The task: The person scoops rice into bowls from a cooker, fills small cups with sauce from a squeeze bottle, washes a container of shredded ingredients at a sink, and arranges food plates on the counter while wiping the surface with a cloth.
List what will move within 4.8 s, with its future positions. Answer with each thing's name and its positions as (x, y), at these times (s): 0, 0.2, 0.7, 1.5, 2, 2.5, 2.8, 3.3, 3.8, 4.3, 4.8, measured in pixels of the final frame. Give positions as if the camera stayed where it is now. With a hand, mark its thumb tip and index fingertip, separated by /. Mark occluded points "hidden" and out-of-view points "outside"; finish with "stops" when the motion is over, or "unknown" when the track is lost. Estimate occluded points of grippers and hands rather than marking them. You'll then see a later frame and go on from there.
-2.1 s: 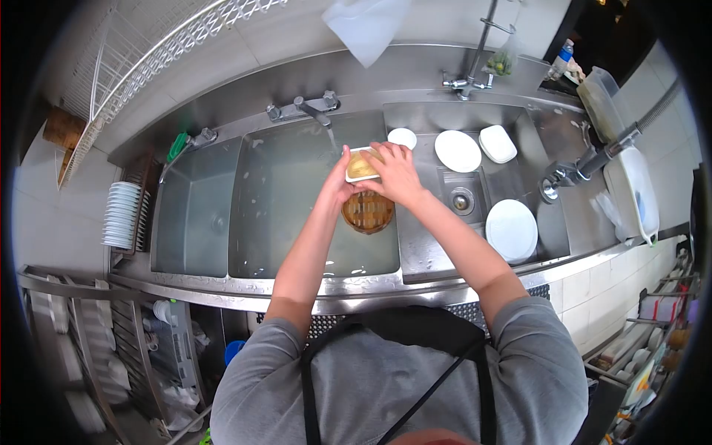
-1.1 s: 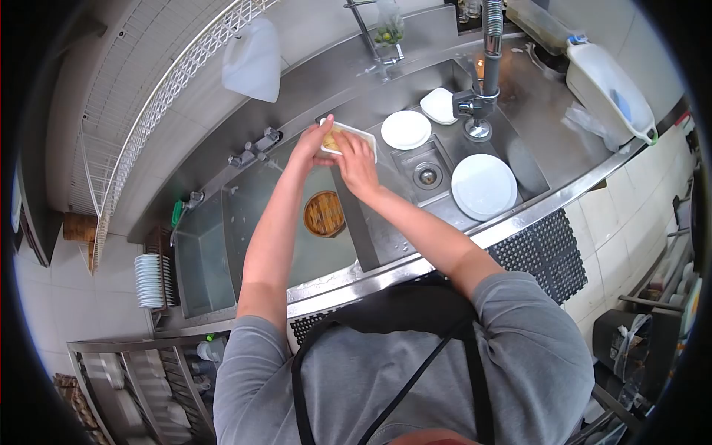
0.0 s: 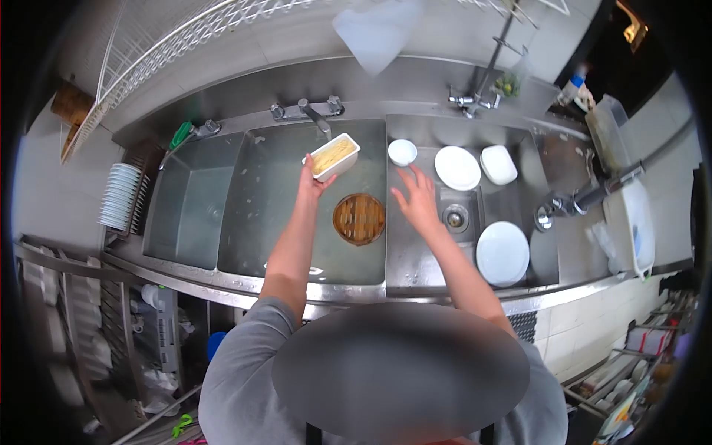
white rectangular container of yellow shreds: (334, 157) (330, 146) (332, 140) (340, 147) (383, 166) (438, 179) (459, 204) (467, 245) (503, 305) (566, 375) (616, 355)
left hand: (306, 153)/(321, 156) (303, 143)/(318, 145) (307, 135)/(321, 138) (314, 139)/(327, 143) (353, 151)/(367, 160) (407, 159)/(419, 169) (431, 178)/(440, 189) (449, 213)/(456, 224) (504, 272)/(501, 283) (582, 355)/(571, 363) (629, 339)/(619, 346)
right hand: (395, 193)/(400, 170) (406, 204)/(412, 184) (409, 204)/(415, 186) (409, 205)/(413, 187) (397, 195)/(412, 187) (471, 202)/(476, 204) (519, 202)/(518, 192) (489, 240)/(484, 228) (533, 327)/(542, 321) (567, 424)/(575, 420) (588, 422)/(586, 425)

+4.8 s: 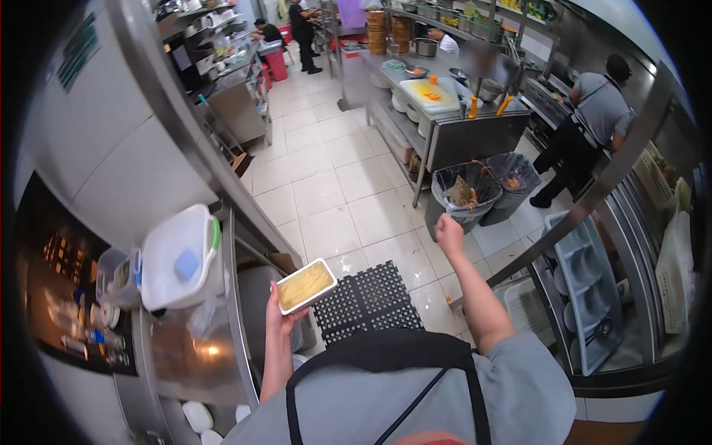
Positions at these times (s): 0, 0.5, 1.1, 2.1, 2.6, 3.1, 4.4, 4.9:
white rectangular container of yellow shreds: (305, 287) (295, 164) (275, 112) (280, 62) (281, 51) (284, 44) (253, 42) (229, 52)
left hand: (270, 283)/(292, 282) (271, 159)/(286, 165) (258, 110)/(268, 116) (270, 60)/(276, 64) (273, 49)/(279, 53) (276, 43)/(281, 46) (250, 47)/(253, 50) (271, 77)/(272, 79)
right hand: (437, 225)/(441, 226) (473, 301)/(479, 300) (343, 112)/(343, 110) (332, 75)/(334, 75) (353, 94)/(357, 96) (328, 55)/(330, 55) (257, 41)/(251, 43) (231, 51)/(228, 53)

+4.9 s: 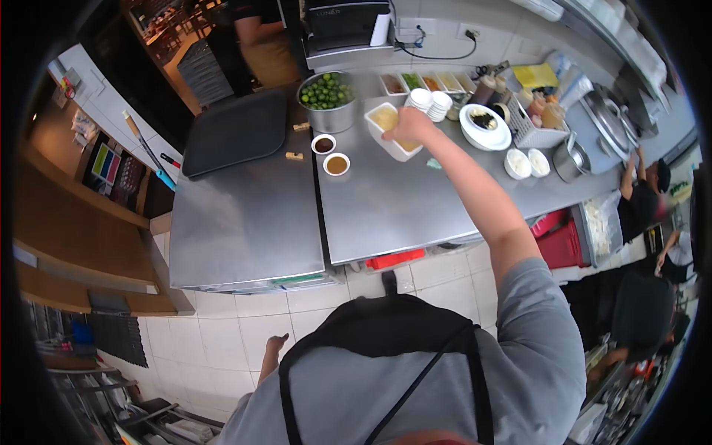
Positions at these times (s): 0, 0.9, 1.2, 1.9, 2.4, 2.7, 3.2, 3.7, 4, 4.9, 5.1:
white rectangular container of yellow shreds: (392, 129) (372, 91) (371, 94) (372, 85) stops
green cloth: (434, 164) (434, 164) (434, 164) (434, 164) (445, 170) (389, 126) (417, 164) (447, 250) (421, 211) (564, 201) (515, 194)
wooden clothespin: (294, 156) (294, 156) (294, 156) (294, 156) (297, 150) (296, 153) (295, 160) (384, 163) (432, 132) stops
wooden clothespin: (301, 127) (301, 127) (301, 127) (301, 127) (301, 127) (305, 135) (292, 154) (382, 156) (413, 127) stops
white square dish of roast chicken: hidden hidden hidden (503, 185) (503, 185) (503, 185) (503, 185) (503, 185) (503, 185) (437, 194) (416, 201)
left hand: (285, 337)/(280, 339) (320, 354)/(319, 359) (319, 352)/(319, 359) (280, 222)/(275, 227) (294, 147)/(294, 144) (302, 134)/(301, 132) (296, 157)/(293, 154) (387, 165)/(383, 159) (452, 159)/(447, 146) (414, 212)/(411, 203) (393, 223)/(390, 213)
right hand: (387, 140)/(400, 125) (358, 78)/(368, 61) (359, 78)/(365, 61) (387, 97)/(389, 96) (453, 168)/(452, 159) (389, 123)/(386, 116) (401, 169)/(393, 157) (450, 237)/(446, 222) (408, 227)/(405, 208) (551, 194)/(563, 192) (496, 200)/(504, 186)

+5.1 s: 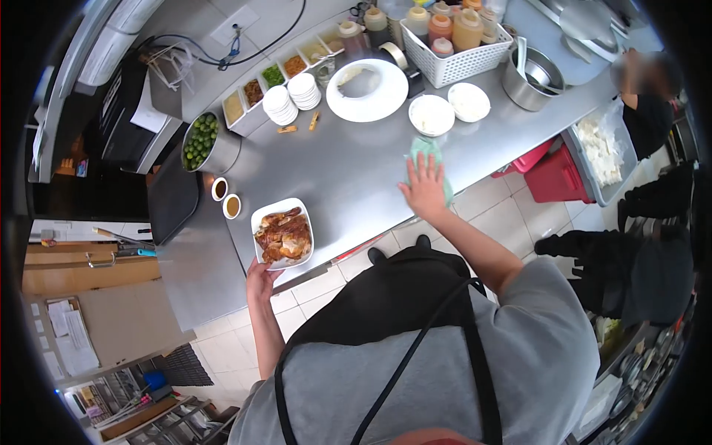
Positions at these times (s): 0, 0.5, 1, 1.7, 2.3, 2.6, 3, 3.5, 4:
green cloth: (428, 167) (322, 261) (262, 200) (312, 157) (290, 169) (335, 170) (338, 172) (338, 172) (341, 187)
white square dish of roast chicken: (283, 235) (262, 229) (243, 248) (300, 209) (305, 205) (307, 202) (311, 200) (300, 198) (299, 196)
left hand: (268, 264)/(269, 250) (251, 262)/(251, 248) (239, 279)/(238, 267) (280, 228)/(285, 216) (288, 222)/(292, 211) (290, 223)/(295, 213) (288, 180)/(289, 175) (285, 220)/(282, 203) (291, 220)/(288, 205)
right hand: (401, 184)/(411, 160) (308, 281)/(296, 288) (270, 213)/(262, 205) (320, 154)/(322, 144) (300, 177)/(298, 166) (346, 173)/(346, 162) (324, 163)/(326, 159) (329, 153)/(332, 149) (337, 199)/(345, 198)

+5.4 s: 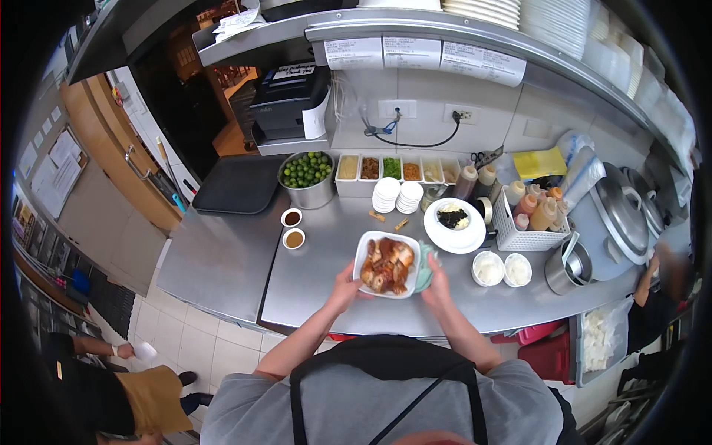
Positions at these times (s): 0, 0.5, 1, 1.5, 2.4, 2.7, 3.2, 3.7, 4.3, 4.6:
green cloth: (424, 268) (402, 294) (438, 276) (307, 321) (563, 326) (541, 291) (528, 287) (478, 308) (420, 278) (431, 273)
white square dish of roast chicken: (386, 265) (393, 257) (313, 274) (326, 272) (360, 230) (349, 225) stops
small white bowl of rice: (487, 268) (487, 268) (487, 268) (487, 268) (487, 268) (487, 268) (487, 274) (436, 279) (385, 244) (383, 242)
small white bowl of rice: (516, 269) (516, 269) (516, 269) (516, 269) (516, 269) (516, 269) (514, 270) (465, 284) (416, 251) (413, 242)
left hand: (360, 281)/(357, 255) (368, 278)/(373, 260) (293, 296)/(294, 277) (305, 295)/(307, 279) (355, 250)/(339, 232) (487, 307)/(500, 267) (491, 287)/(509, 254) (433, 297)/(456, 258) (384, 261)/(396, 223) (394, 256)/(399, 233)
right hand: (432, 254)/(419, 248) (408, 267)/(394, 263) (416, 290)/(432, 269) (310, 329)/(300, 318) (564, 325)/(569, 324) (549, 286)/(551, 280) (531, 270)/(526, 270) (483, 293)/(478, 287) (423, 266)/(422, 260) (437, 267)/(435, 261)

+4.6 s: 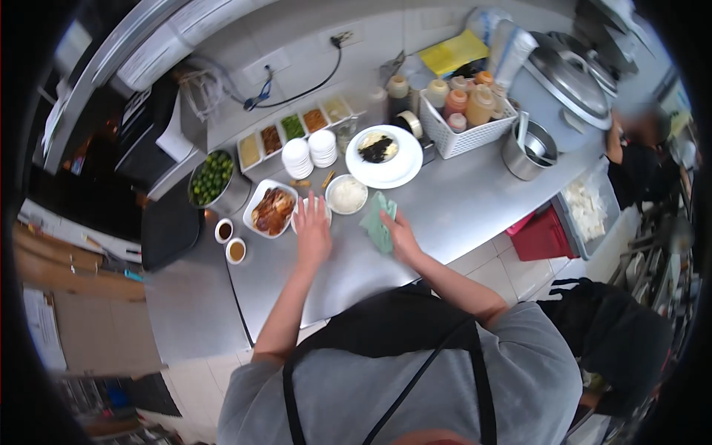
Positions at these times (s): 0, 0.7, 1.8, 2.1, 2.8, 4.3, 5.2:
green cloth: (378, 221) (458, 176) (478, 160) (387, 257) (472, 181) (265, 357) (163, 353)
left hand: (331, 223)/(322, 198) (471, 202)/(459, 178) (405, 258)/(405, 237) (396, 241)/(393, 225) (271, 16)/outside (317, 436)/(316, 431) outside
right hand: (381, 214)/(377, 207) (472, 159)/(455, 161) (466, 169)/(472, 157) (401, 260)/(386, 259) (470, 184)/(472, 176) (264, 352)/(255, 350) (171, 364)/(159, 354)

